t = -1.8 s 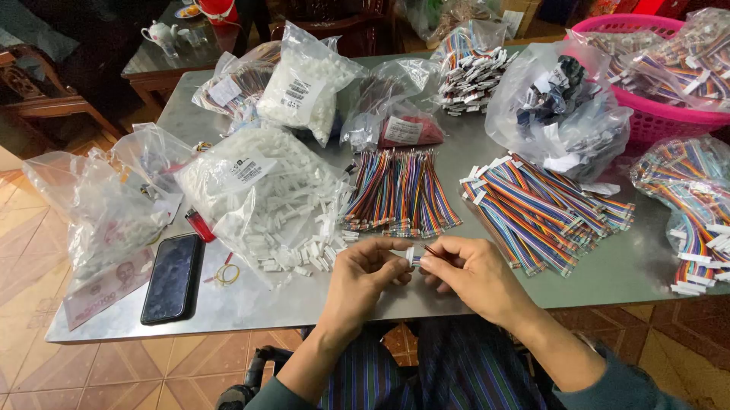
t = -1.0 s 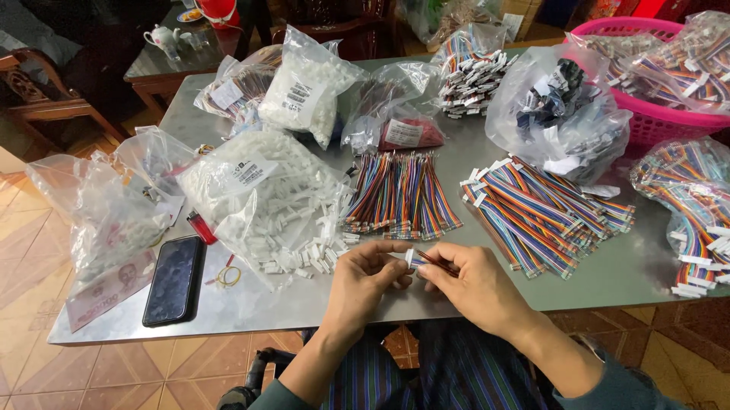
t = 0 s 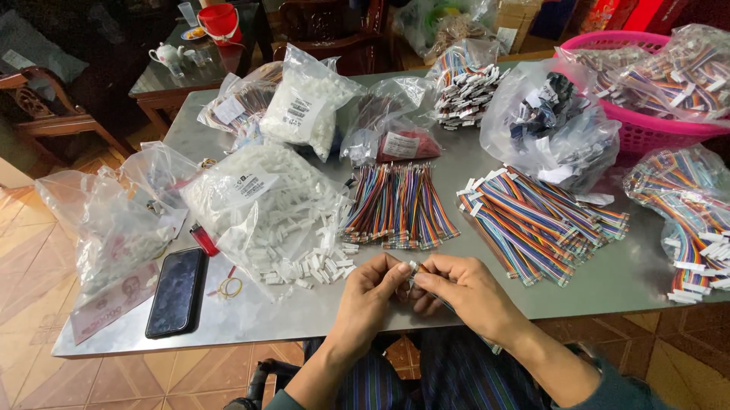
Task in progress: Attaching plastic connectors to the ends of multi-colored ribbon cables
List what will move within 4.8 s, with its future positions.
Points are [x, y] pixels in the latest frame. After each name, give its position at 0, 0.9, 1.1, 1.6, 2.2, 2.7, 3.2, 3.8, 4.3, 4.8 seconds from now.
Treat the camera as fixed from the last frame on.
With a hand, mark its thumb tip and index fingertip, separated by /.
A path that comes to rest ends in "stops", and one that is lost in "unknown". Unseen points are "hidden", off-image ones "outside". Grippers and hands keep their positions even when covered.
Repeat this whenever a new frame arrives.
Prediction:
multi-colored ribbon cable: [424, 287] [434, 263] [415, 255] [452, 293] [442, 329] [450, 305] [459, 319] [460, 320] [467, 319] [426, 279]
white plastic connector: [413, 266] [425, 203] [395, 192] [438, 233] [418, 247] [403, 259] stops
left hand: [408, 265]/[404, 285] [456, 312]/[456, 318] [437, 292]/[434, 309] [472, 347]/[466, 357] [411, 267]/[407, 277] [407, 266]/[402, 254] [400, 260]/[404, 256] [400, 262]/[405, 257] [410, 268]/[412, 261] [405, 265]/[406, 260]
right hand: [414, 276]/[413, 293] [443, 251]/[427, 256] [421, 283]/[421, 287] [447, 252]/[447, 257] [412, 287]/[423, 298] [418, 260]/[416, 262] [416, 266]/[419, 269] [419, 267]/[420, 276] [424, 266]/[426, 278] [418, 270]/[414, 277]

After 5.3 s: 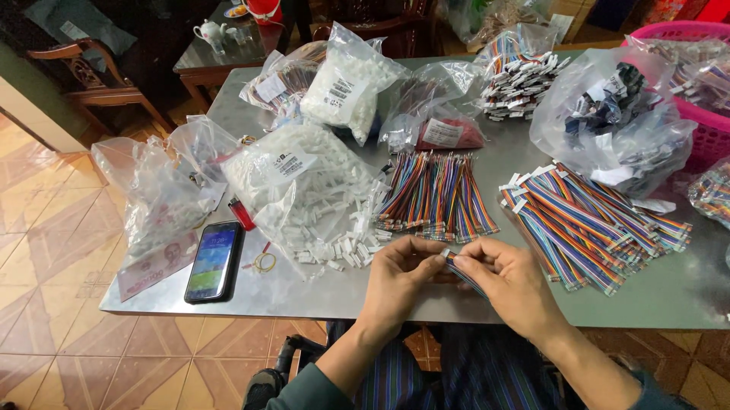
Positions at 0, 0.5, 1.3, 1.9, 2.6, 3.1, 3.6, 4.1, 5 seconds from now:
multi-colored ribbon cable: [468, 277] [464, 274] [465, 271] [540, 216] [568, 226] stops
white plastic connector: [445, 254] [446, 254] [452, 256] [510, 199] [505, 213] stops
multi-colored ribbon cable: hidden hidden hidden hidden [478, 193] [476, 195] [453, 184] [477, 204] [458, 224]
left hand: [443, 257]/[443, 253] [443, 258]/[442, 253] [447, 260]/[445, 255] [442, 253]/[444, 246] [443, 257]/[442, 247] [444, 261]/[445, 252] [445, 258]/[444, 245] [446, 251]/[448, 255] [453, 263]/[447, 278]
right hand: [457, 260]/[455, 270] [456, 260]/[452, 264] [456, 260]/[457, 271] [529, 206]/[533, 196] [456, 236]/[475, 231] [463, 229]/[465, 227] [462, 198]/[466, 202] [467, 243]/[466, 255] [455, 258]/[460, 268]

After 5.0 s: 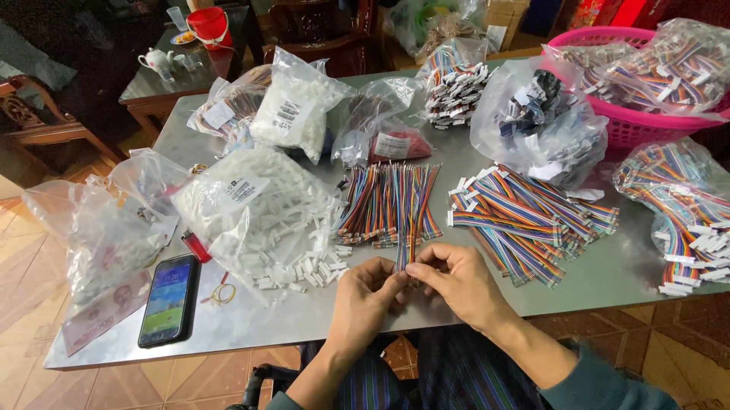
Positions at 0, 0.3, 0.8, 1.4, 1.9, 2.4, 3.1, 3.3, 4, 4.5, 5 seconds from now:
multi-colored ribbon cable: [407, 233] [415, 236] [425, 256] [440, 291] [440, 312] [434, 331] [458, 337] [440, 308] [442, 274] [442, 269] [434, 268]
white plastic connector: hidden hidden hidden hidden hidden hidden hidden hidden [339, 270] [367, 269] [398, 269]
left hand: [406, 271]/[402, 287] [413, 281]/[410, 297] [415, 301]/[414, 317] [431, 337]/[430, 347] [414, 283]/[413, 283] [412, 281]/[403, 287] [416, 284]/[407, 293] [403, 278]/[398, 292] [351, 275]/[348, 272] [368, 261]/[362, 260] [403, 272]/[401, 262]
right hand: [409, 266]/[414, 276] [409, 265]/[410, 271] [405, 287]/[402, 286] [425, 267]/[429, 272] [419, 278]/[424, 283] [404, 299]/[413, 308] [413, 306]/[441, 308] [409, 289]/[403, 294] [421, 273]/[431, 288] [422, 270]/[432, 285] [417, 272]/[416, 279]

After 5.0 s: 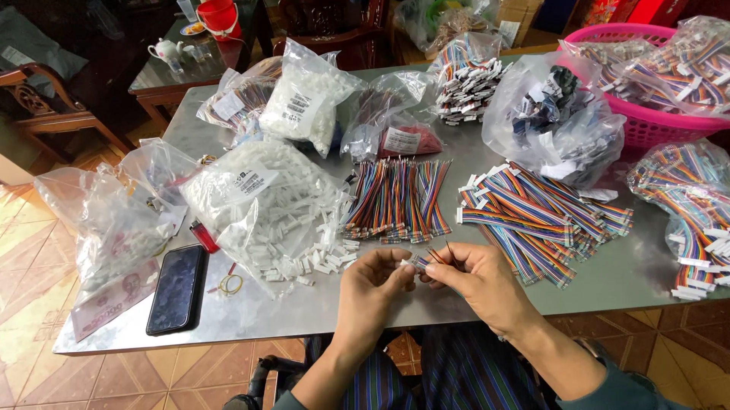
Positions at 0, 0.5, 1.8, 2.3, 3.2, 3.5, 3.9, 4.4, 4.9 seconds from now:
left hand: [412, 267]/[409, 258] [400, 257]/[406, 249] [393, 262]/[399, 255] [416, 265]/[416, 274] [416, 269]/[413, 268] [400, 270]/[395, 258] [401, 258]/[404, 258] [402, 259]/[407, 248] [408, 262]/[413, 255]
right hand: [426, 268]/[425, 275] [422, 272]/[421, 281] [422, 268]/[426, 283] [418, 270]/[424, 288] [425, 268]/[422, 277] [434, 256]/[433, 267] [428, 263]/[428, 274] [423, 267]/[418, 272] [428, 268]/[442, 286]

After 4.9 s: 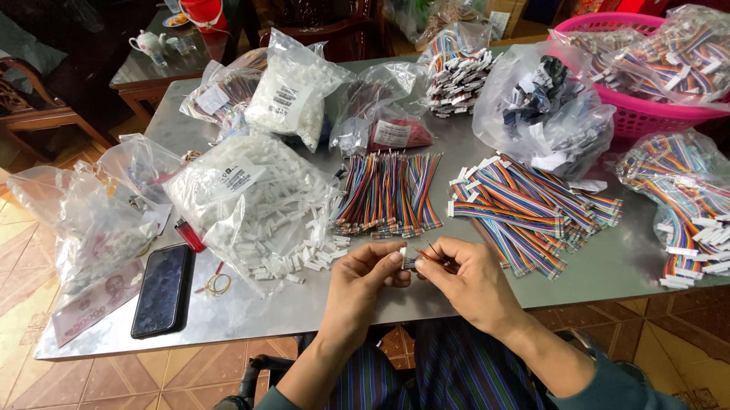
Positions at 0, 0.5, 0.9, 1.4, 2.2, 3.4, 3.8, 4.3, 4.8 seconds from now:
multi-colored ribbon cable: [433, 264] [438, 260] [440, 259] [437, 265] [437, 268] [427, 264] [426, 269] [413, 278] [416, 276]
left hand: [400, 256]/[405, 249] [404, 264]/[407, 249] [407, 264]/[405, 248] [398, 260]/[400, 244] [400, 264]/[402, 252] [399, 264]/[403, 254] [396, 263]/[400, 252] [401, 260]/[405, 279] [398, 258]/[399, 277]
right hand: [420, 262]/[434, 280] [426, 262]/[439, 278] [427, 259]/[440, 276] [418, 259]/[423, 268] [418, 262]/[425, 275] [411, 266]/[411, 279] [408, 270]/[413, 282] [409, 269]/[417, 283] [407, 266]/[406, 272]

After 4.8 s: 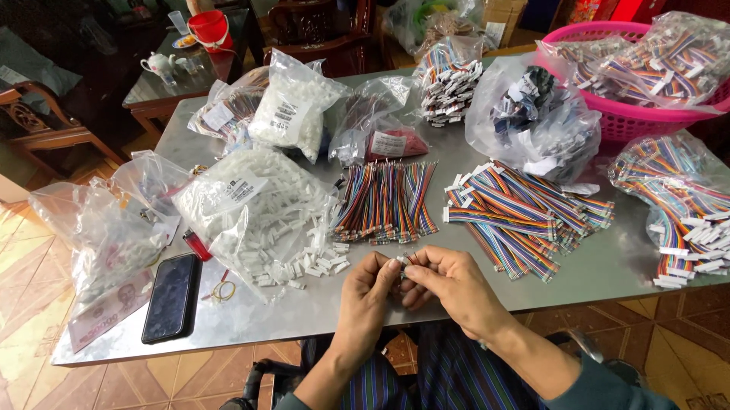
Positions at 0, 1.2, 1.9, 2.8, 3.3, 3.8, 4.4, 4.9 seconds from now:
multi-colored ribbon cable: [413, 279] [404, 244] [448, 302] [439, 316] [452, 317] [450, 321] [454, 322] [453, 312]
white plastic connector: [401, 261] [386, 190] [422, 242] [404, 273] [398, 272] [399, 270] [403, 268] [402, 264]
left hand: [396, 262]/[397, 281] [425, 288]/[415, 303] [443, 297]/[415, 281] [405, 266]/[399, 275] [393, 269]/[398, 263] [393, 266]/[399, 262] [405, 277]/[403, 264] [403, 274]/[401, 262]
right hand: [404, 269]/[403, 275] [412, 280]/[410, 284] [432, 256]/[437, 265] [407, 277]/[413, 286] [415, 269]/[412, 276] [411, 271]/[413, 281] stops

